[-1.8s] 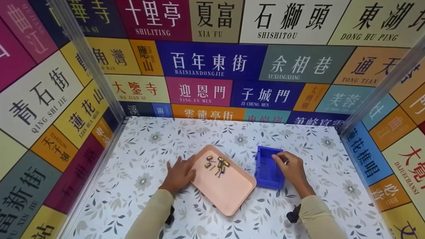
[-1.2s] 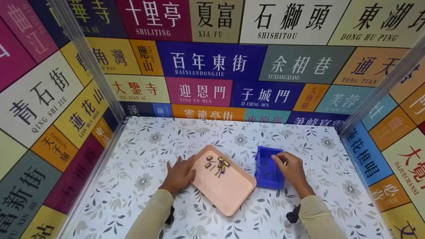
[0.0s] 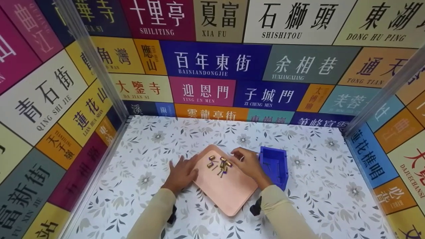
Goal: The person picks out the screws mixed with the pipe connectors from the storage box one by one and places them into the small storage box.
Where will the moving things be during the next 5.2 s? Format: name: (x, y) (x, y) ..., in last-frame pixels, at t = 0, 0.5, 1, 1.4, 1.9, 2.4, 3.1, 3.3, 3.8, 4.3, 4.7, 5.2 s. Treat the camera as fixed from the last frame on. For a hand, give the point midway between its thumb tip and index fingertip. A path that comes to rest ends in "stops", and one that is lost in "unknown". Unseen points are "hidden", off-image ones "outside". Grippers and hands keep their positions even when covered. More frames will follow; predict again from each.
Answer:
thin dark metal screw: (215, 167) (215, 167) (215, 167) hidden hidden hidden hidden (212, 166) (212, 165) (212, 163) (212, 161) (225, 153)
right hand: (234, 153) (220, 150) (216, 155) (215, 157) (215, 159) (215, 160) (215, 162) (214, 161) (215, 159) (216, 158) (217, 157) (228, 151)

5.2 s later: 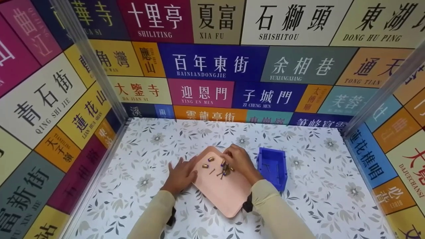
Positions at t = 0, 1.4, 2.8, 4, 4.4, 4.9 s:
thin dark metal screw: (224, 155) (275, 154) (276, 155) (276, 157) hidden hidden
right hand: (227, 152) (280, 149) (282, 150) (282, 151) (272, 153) (247, 153)

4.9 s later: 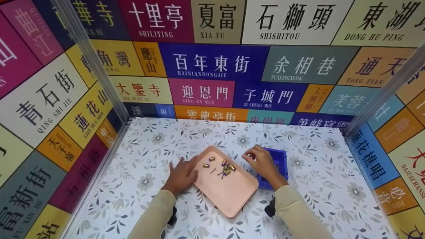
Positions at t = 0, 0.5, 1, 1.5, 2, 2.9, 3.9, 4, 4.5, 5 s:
right hand: (248, 153) (228, 152) (222, 154) (217, 160) (216, 163) (215, 167) (215, 165) (215, 165) (214, 163) (215, 160)

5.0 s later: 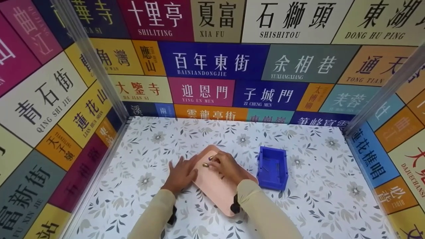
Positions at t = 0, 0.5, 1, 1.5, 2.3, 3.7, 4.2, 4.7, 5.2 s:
thin dark metal screw: (210, 165) (211, 161) (220, 158) (230, 157) (250, 161) (276, 166) stops
right hand: (215, 160) (218, 157) (225, 153) (235, 153) (254, 155) (280, 158) stops

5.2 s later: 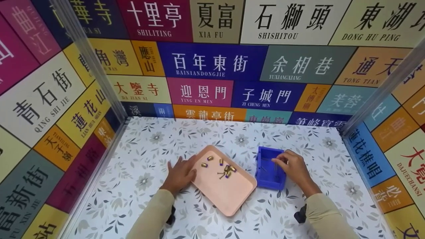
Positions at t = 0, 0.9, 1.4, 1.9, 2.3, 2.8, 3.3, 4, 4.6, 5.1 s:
right hand: (279, 158) (265, 160) (242, 159) (229, 161) (223, 165) (222, 170) (218, 169) (218, 168) (219, 165) (218, 164)

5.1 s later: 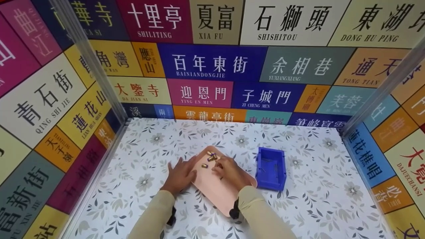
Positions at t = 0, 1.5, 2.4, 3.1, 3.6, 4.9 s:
thin dark metal screw: (214, 171) (234, 158) (259, 159) (267, 162) (267, 164) hidden
right hand: (218, 165) (239, 152) (265, 154) (272, 156) (271, 155) (233, 149)

